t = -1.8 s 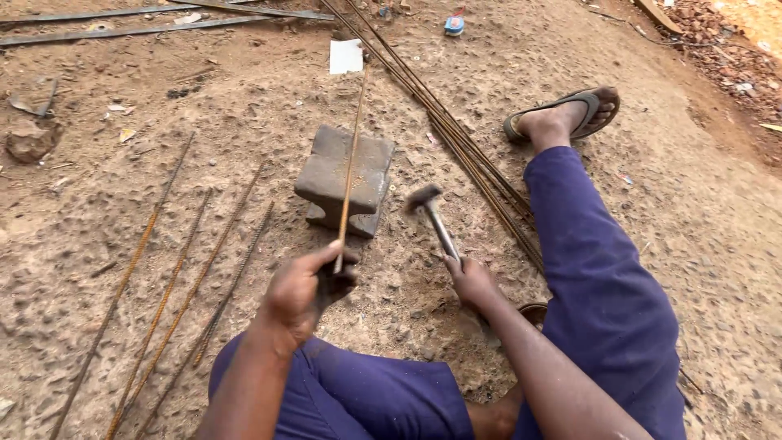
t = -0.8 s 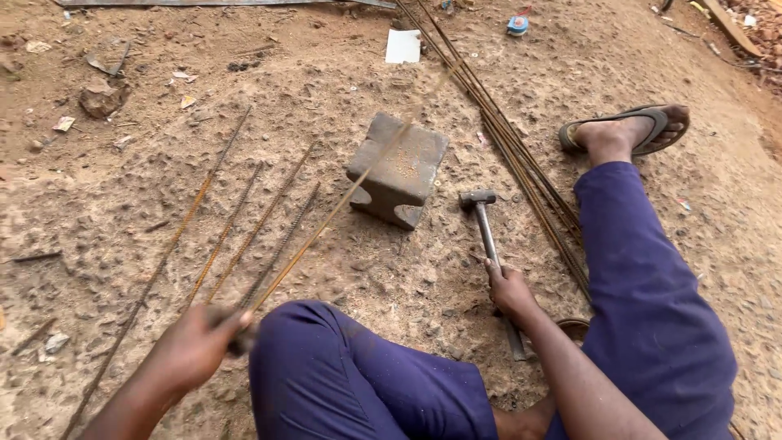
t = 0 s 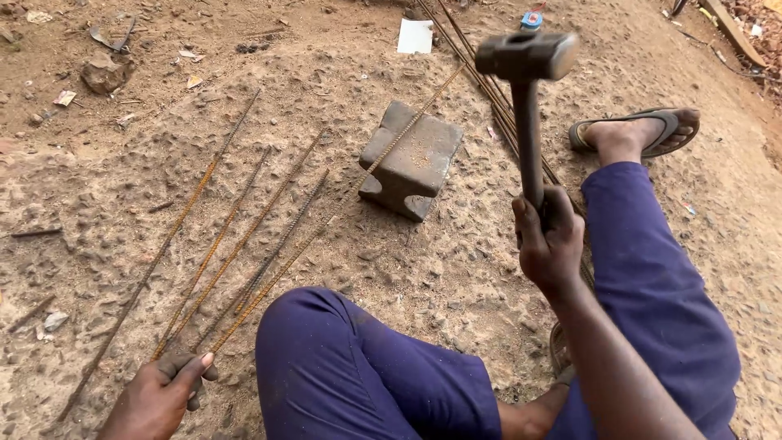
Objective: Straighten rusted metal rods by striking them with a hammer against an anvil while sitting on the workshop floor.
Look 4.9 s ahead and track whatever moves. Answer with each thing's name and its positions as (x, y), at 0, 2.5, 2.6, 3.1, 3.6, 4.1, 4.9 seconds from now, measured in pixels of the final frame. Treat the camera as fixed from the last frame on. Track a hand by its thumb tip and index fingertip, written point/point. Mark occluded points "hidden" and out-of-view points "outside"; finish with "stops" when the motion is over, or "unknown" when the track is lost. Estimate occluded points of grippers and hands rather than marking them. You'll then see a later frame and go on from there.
steel hammer: (529, 147) (508, 260) (509, 255) (508, 253) (511, 248) (501, 147) (472, 138)
rusty ribbed metal rod: (345, 203) (382, 209) (404, 210) (463, 225) (380, 182) (374, 168) (412, 128)
left hand: (204, 359)/(205, 380) (305, 418)/(321, 438) (336, 411)/(364, 430) (471, 330)/(538, 363) (294, 298)/(310, 318) (274, 273)/(280, 290) (344, 210)/(345, 231)
right hand: (515, 200)/(520, 207) (498, 268)/(501, 281) (499, 265)/(505, 276) (499, 260)/(509, 274) (505, 259)/(510, 272) (501, 186)/(510, 196) (479, 181)/(487, 188)

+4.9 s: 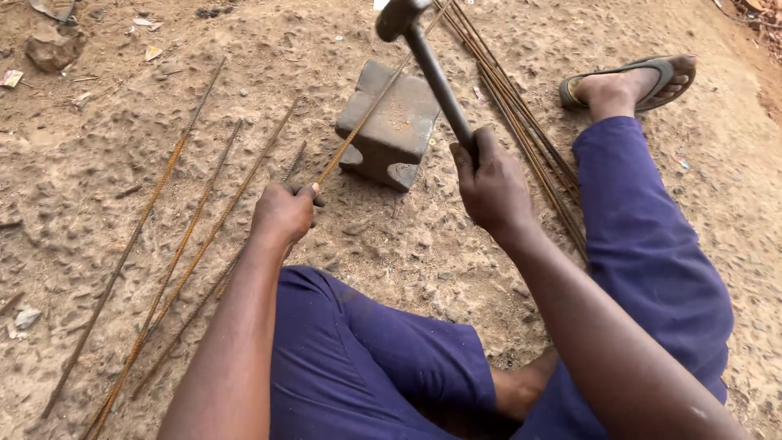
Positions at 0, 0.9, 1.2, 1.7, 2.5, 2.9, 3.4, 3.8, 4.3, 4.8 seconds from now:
steel hammer: (447, 104) (497, 213) (495, 219) (495, 220) (502, 195) (458, 147) (441, 129) (495, 218) (501, 221) (502, 220)
rusty ribbed metal rod: (382, 95) (375, 183) (404, 198) (403, 214) (334, 176) (322, 176) (319, 179) (324, 197) (347, 248) (375, 259)
left hand: (314, 190)/(317, 212) (335, 345)/(355, 356) (440, 355)/(470, 367) (429, 360)/(473, 384) (211, 350)/(215, 355) (176, 362)/(181, 365) (190, 368)/(196, 369) (199, 385)/(213, 394) outside outside
right hand: (456, 151)/(465, 159) (495, 231)/(505, 234) (494, 231)/(507, 231) (492, 233)/(506, 234) (496, 218)/(504, 222) (477, 186)/(487, 184) (448, 171)/(453, 177) (500, 223)/(502, 229) (496, 235)/(513, 234) (498, 237)/(511, 238)

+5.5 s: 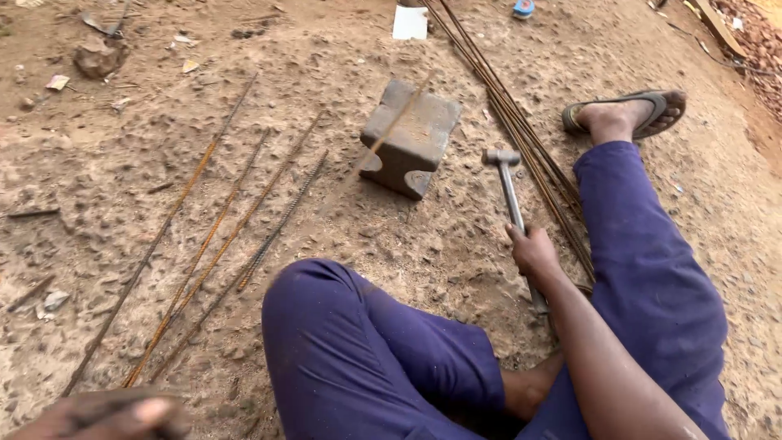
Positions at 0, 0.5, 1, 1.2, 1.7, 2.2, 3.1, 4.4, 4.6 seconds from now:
steel hammer: (516, 216) (467, 135) (471, 112) (467, 125) (500, 227) (494, 224) (490, 226) (473, 158) (489, 177)
rusty ribbed metal rod: (320, 210) (311, 214) (305, 216) (301, 216) (399, 210) (466, 195) (440, 99) (464, 60) (438, 60)
right hand: (509, 234)/(516, 244) (474, 167)/(483, 170) (475, 160)/(488, 148) (471, 170)/(483, 159) (489, 233)/(495, 239) (491, 233)/(498, 237) (485, 239)/(496, 240) (478, 201)/(483, 201) (488, 213)/(497, 210)

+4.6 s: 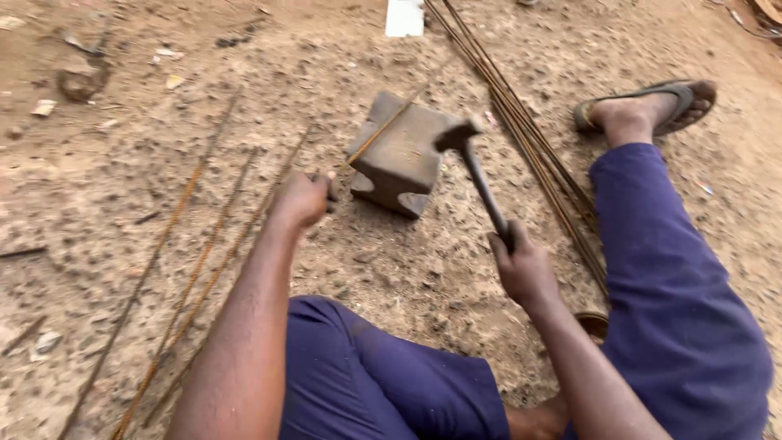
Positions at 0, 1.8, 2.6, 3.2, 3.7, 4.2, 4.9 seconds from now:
steel hammer: (487, 202) hidden (513, 189) (497, 224) (507, 258) (512, 237) (461, 156)
rusty ribbed metal rod: (393, 119) hidden (135, 301) stops
rusty ribbed metal rod: hidden hidden (427, 175) (407, 127) (406, 108) (394, 116) (415, 82)
right hand: (490, 239)/(500, 232) (529, 204)/(537, 203) (432, 149)/(421, 147) (485, 219)/(496, 211) (484, 228)/(486, 236) (509, 239)/(500, 247) (469, 194)/(462, 218)

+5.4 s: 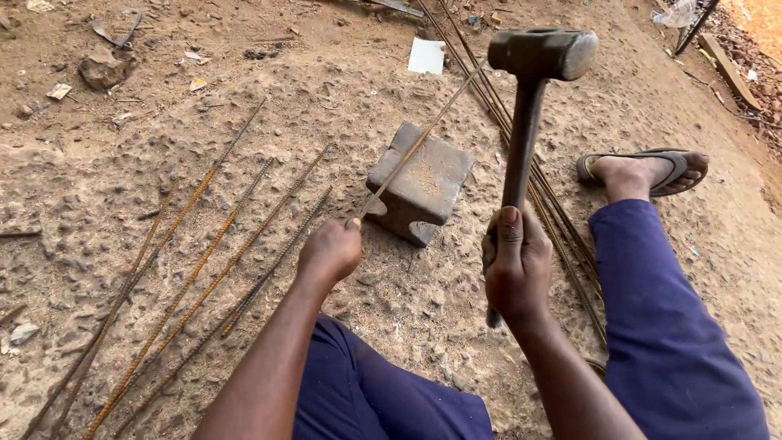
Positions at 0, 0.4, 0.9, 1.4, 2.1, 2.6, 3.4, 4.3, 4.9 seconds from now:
steel hammer: (518, 171) (504, 177) (520, 156) (482, 189) (502, 172) (500, 268) (504, 332) (542, 183) (487, 195)
rusty ribbed metal rod: (419, 142) (404, 160) (372, 176) (342, 214) (310, 270) (329, 264) (454, 217) (441, 120) (450, 107)
left hand: (352, 223)/(346, 246) (324, 246)/(316, 257) (274, 275)/(272, 311) (224, 330)/(214, 364) (183, 411)/(175, 428) unknown
right hand: (503, 211)/(485, 231) (490, 217)/(476, 237) (503, 201)/(489, 221) (471, 212)/(465, 234) (494, 212)/(484, 231) (494, 276)/(488, 299) (494, 298)/(482, 314) (524, 219)/(518, 231) (482, 228)/(487, 242)

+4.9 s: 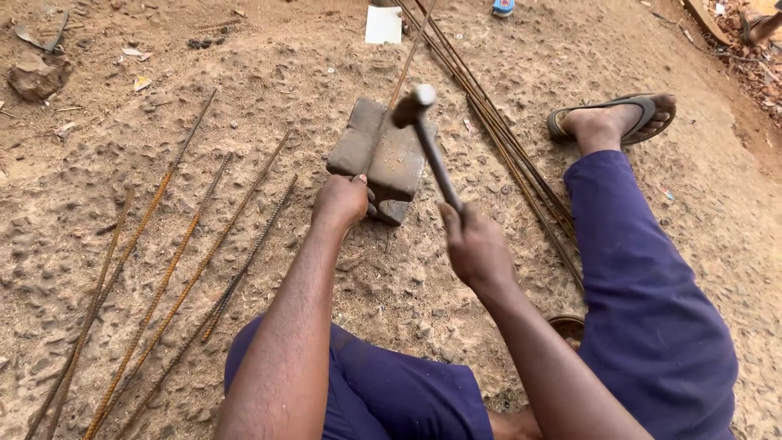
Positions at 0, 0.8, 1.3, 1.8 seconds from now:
steel hammer: (442, 181) (484, 271) (488, 292) (488, 295)
rusty ribbed metal rod: (398, 88) (428, 187) (443, 201) (445, 200)
left hand: (361, 182)/(369, 200) (415, 263)/(469, 278) (446, 270)/(511, 281) (450, 277)/(519, 295)
right hand: (443, 214)/(453, 228) (483, 274)/(476, 297) (470, 289)/(463, 279) (468, 294)/(464, 288)

